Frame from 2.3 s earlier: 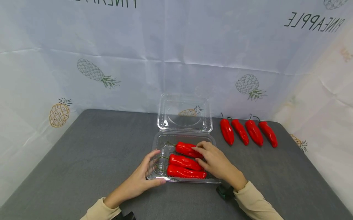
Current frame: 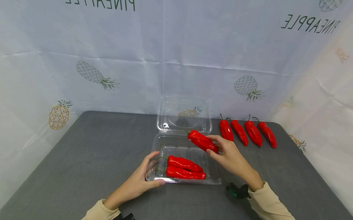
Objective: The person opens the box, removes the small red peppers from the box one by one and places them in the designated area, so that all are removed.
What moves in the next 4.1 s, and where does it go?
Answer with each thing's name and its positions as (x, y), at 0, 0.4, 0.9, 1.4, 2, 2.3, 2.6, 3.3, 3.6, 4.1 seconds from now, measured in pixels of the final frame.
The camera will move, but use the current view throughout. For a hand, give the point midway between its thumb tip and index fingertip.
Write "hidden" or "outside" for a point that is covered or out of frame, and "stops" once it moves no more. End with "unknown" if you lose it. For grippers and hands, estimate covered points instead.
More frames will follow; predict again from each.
red pepper: (203, 142) (216, 143) (224, 146) (227, 156) (233, 160) (233, 161) (233, 161) (236, 162) stops
right hand: (207, 147) (220, 147) (229, 150) (231, 155) (236, 161) (236, 164) (233, 160) (239, 159) (241, 158) (239, 155)

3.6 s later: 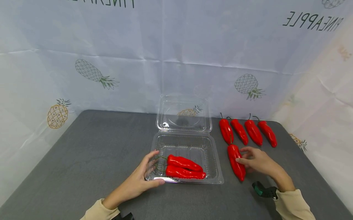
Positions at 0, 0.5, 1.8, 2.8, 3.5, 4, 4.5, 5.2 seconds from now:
right hand: (240, 157) (239, 155) (222, 154) (197, 161) (187, 165) (184, 165) (183, 164) (181, 163)

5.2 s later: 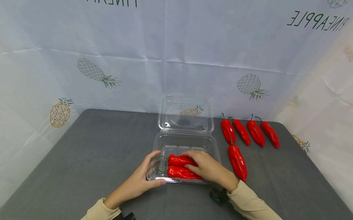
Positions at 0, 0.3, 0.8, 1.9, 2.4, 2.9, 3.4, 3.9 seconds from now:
red pepper: (184, 161) (185, 159) (189, 157) (210, 152) (220, 153) (232, 149) (241, 149) (247, 152)
right hand: (182, 164) (183, 161) (188, 158) (209, 151) (219, 151) (232, 147) (242, 147) (249, 149)

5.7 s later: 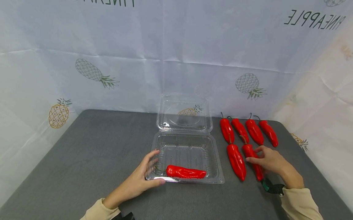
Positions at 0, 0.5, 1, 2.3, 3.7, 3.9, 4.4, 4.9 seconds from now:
right hand: (254, 157) (252, 157) (254, 153) (229, 151) (190, 167) (185, 169) (179, 171) (178, 172)

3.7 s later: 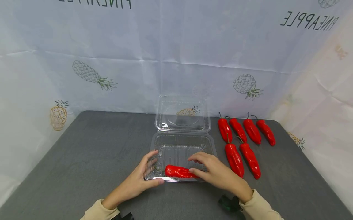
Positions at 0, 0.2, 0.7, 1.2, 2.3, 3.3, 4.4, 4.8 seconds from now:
red pepper: (184, 172) (184, 172) (182, 173) (184, 172) (190, 162) (217, 151) (237, 147) (244, 146)
right hand: (189, 168) (184, 170) (178, 173) (177, 173) (184, 163) (213, 150) (236, 143) (243, 143)

